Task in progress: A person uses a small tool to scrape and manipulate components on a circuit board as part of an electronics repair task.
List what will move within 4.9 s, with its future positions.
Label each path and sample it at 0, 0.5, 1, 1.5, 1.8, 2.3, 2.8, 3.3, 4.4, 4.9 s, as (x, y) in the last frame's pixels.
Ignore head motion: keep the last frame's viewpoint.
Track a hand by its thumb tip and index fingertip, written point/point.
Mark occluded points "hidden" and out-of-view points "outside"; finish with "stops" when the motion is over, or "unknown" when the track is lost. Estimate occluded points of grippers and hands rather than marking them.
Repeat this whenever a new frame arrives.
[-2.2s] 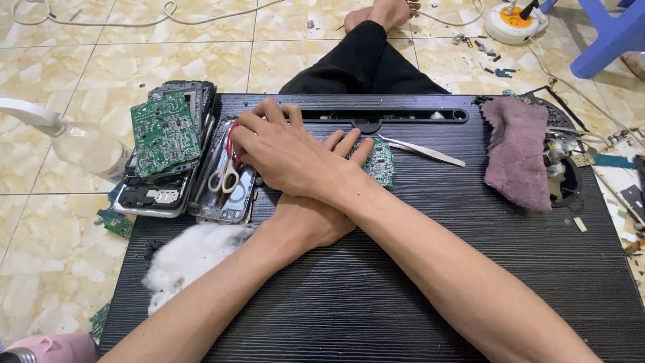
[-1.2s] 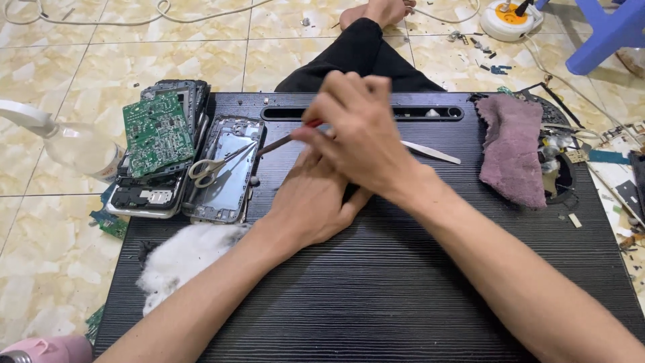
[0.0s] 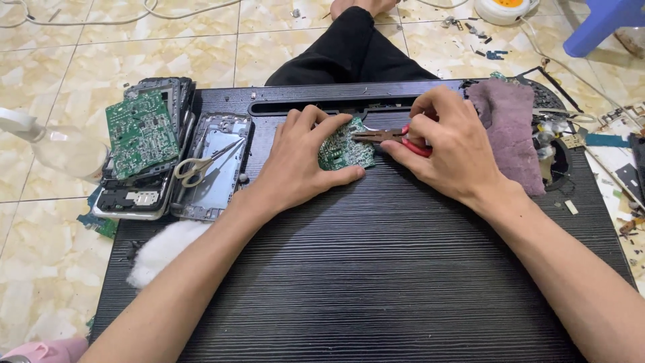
small green circuit board: (345, 147) (342, 148) (342, 149) (342, 149) (342, 149) (342, 153) (343, 157) (345, 159) stops
left hand: (363, 173)/(347, 117) (350, 176)/(348, 120) (352, 178)/(348, 122) (352, 177)/(346, 121) (353, 178)/(348, 122) (349, 183)/(340, 129) (344, 189)/(341, 133) (347, 194)/(342, 138) stops
right hand: (389, 144)/(421, 147) (390, 142)/(417, 145) (392, 141)/(411, 141) (388, 145)/(418, 144) (386, 139)/(410, 142) (380, 137)/(410, 132) (379, 139)/(403, 140) (384, 141)/(404, 141) (392, 135)/(419, 142) (392, 139)/(415, 143)

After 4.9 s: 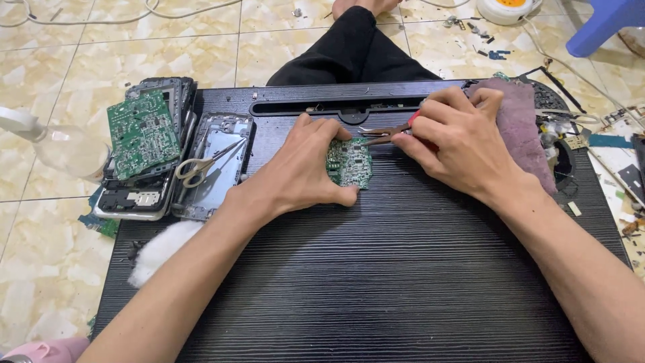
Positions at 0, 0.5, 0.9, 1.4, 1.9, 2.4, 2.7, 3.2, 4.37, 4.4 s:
red-handled pliers: (396, 132) (398, 136) (396, 143) (394, 144) (398, 132) (400, 132) (402, 133) (404, 135) (217, 128) (217, 127)
small green circuit board: (349, 162) (351, 164) (356, 170) (355, 171) (357, 171) (350, 165) (350, 164) (349, 161) (343, 188) (342, 188)
left hand: (352, 196)/(345, 143) (353, 202)/(346, 144) (355, 211)/(349, 148) (352, 210)/(350, 147) (355, 209)/(353, 147) (356, 199)/(349, 142) (357, 195)/(348, 138) (360, 193)/(349, 135) (357, 194)/(345, 160) (357, 194)/(348, 154)
right hand: (393, 140)/(416, 143) (392, 143)/(409, 141) (386, 159)/(409, 146) (387, 157)/(412, 146) (396, 145)/(427, 145) (394, 141)/(430, 146) (396, 141)/(432, 149) (395, 140)/(425, 147) (225, 130)/(222, 121) (223, 131)/(220, 120)

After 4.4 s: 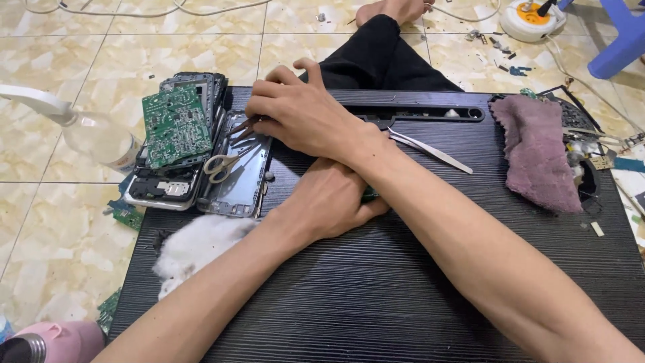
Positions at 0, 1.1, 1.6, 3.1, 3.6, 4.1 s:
red-handled pliers: (251, 124) (250, 137) stops
small green circuit board: (369, 193) (378, 159) (380, 156) (381, 156) (384, 160) (384, 164)
curved metal tweezers: (430, 151) (430, 131) (432, 146) (429, 151) (436, 151) (435, 156)
left hand: (384, 199)/(376, 158) (396, 181)/(375, 131) (402, 188)/(373, 132) (402, 177)/(370, 137) (390, 165)/(366, 136) (394, 170)/(372, 127)
right hand: (255, 128)/(253, 117) (432, 139)/(439, 133) (406, 145)/(411, 139) (405, 147)/(413, 153) (407, 144)/(414, 151) (403, 149)/(406, 156)

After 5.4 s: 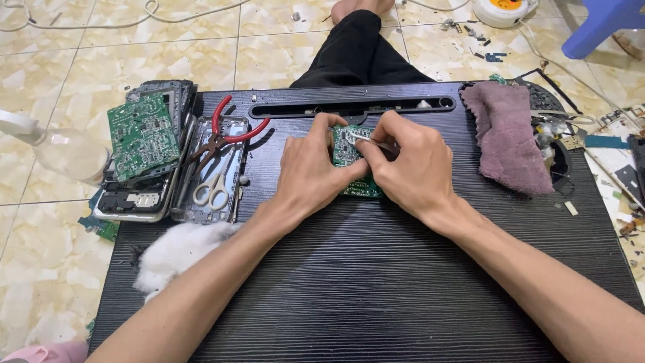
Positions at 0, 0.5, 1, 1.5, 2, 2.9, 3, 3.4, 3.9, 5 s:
curved metal tweezers: (377, 143) (384, 137) (389, 151) (391, 151) (369, 142) (369, 144) (369, 144) (369, 145) (364, 146) (385, 135)
left hand: (362, 158)/(343, 125) (363, 158)/(337, 125) (367, 162)/(341, 126) (370, 163)/(341, 126) (361, 162)/(340, 128) (355, 153)/(333, 126) (354, 153)/(333, 125) (350, 153)/(331, 124) (350, 155)/(330, 125) (370, 160)/(345, 130)
right hand: (367, 142)/(376, 150) (370, 139)/(381, 143) (362, 144)/(373, 149) (363, 143)/(374, 149) (363, 151)/(371, 154) (359, 143)/(372, 148) (357, 141)/(373, 148) (357, 143)/(374, 148) (357, 143)/(371, 149) (367, 139)/(385, 138)

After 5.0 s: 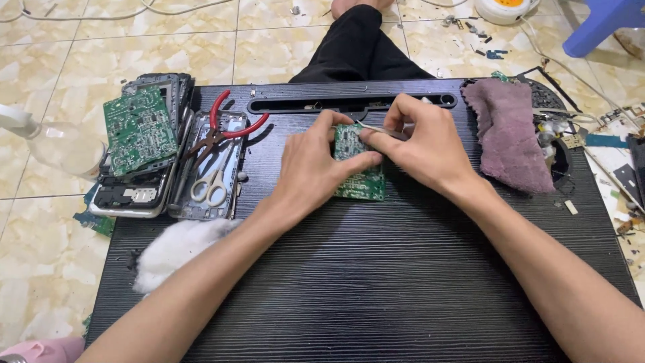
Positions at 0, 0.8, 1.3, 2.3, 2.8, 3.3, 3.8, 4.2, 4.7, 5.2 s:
curved metal tweezers: (386, 131) (375, 133) (371, 133) (373, 133) (376, 136) (374, 140) (381, 133) (389, 126) (399, 129) (397, 133)
left hand: (371, 156)/(345, 125) (373, 158)/(348, 125) (371, 157)/(347, 126) (370, 156)/(350, 126) (364, 153)/(348, 123) (358, 152)/(346, 123) (363, 147)/(344, 124) (388, 163)/(333, 125) (373, 170)/(350, 124) (382, 170)/(352, 128)
right hand: (368, 135)/(386, 134) (365, 144)/(378, 142) (365, 145)/(379, 147) (365, 146)/(379, 148) (367, 142)/(384, 146) (365, 140)/(386, 148) (366, 134)/(392, 140) (375, 140)/(399, 132) (388, 136)/(391, 130) (384, 139)/(391, 136)

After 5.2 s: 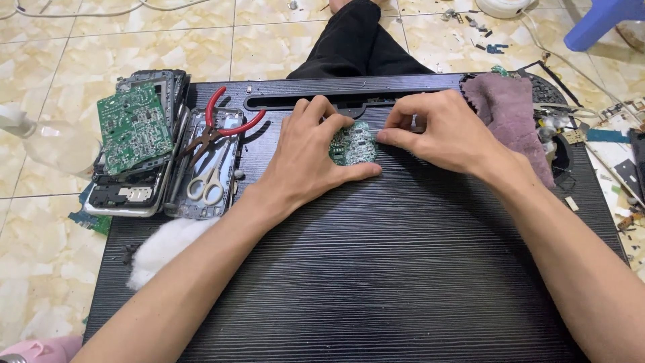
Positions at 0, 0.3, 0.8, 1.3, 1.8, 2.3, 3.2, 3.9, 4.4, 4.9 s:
curved metal tweezers: (395, 130) (390, 131) (380, 135) (386, 131) (379, 134) (378, 133) (382, 128) (382, 138) (383, 129) (384, 136)
left hand: (381, 167)/(350, 126) (380, 170)/(350, 128) (379, 167)/(348, 127) (380, 171)/(349, 126) (378, 171)/(350, 127) (378, 170)/(350, 127) (372, 171)/(357, 127) (379, 176)/(358, 130) (381, 177)/(359, 128) (379, 182)/(359, 129)

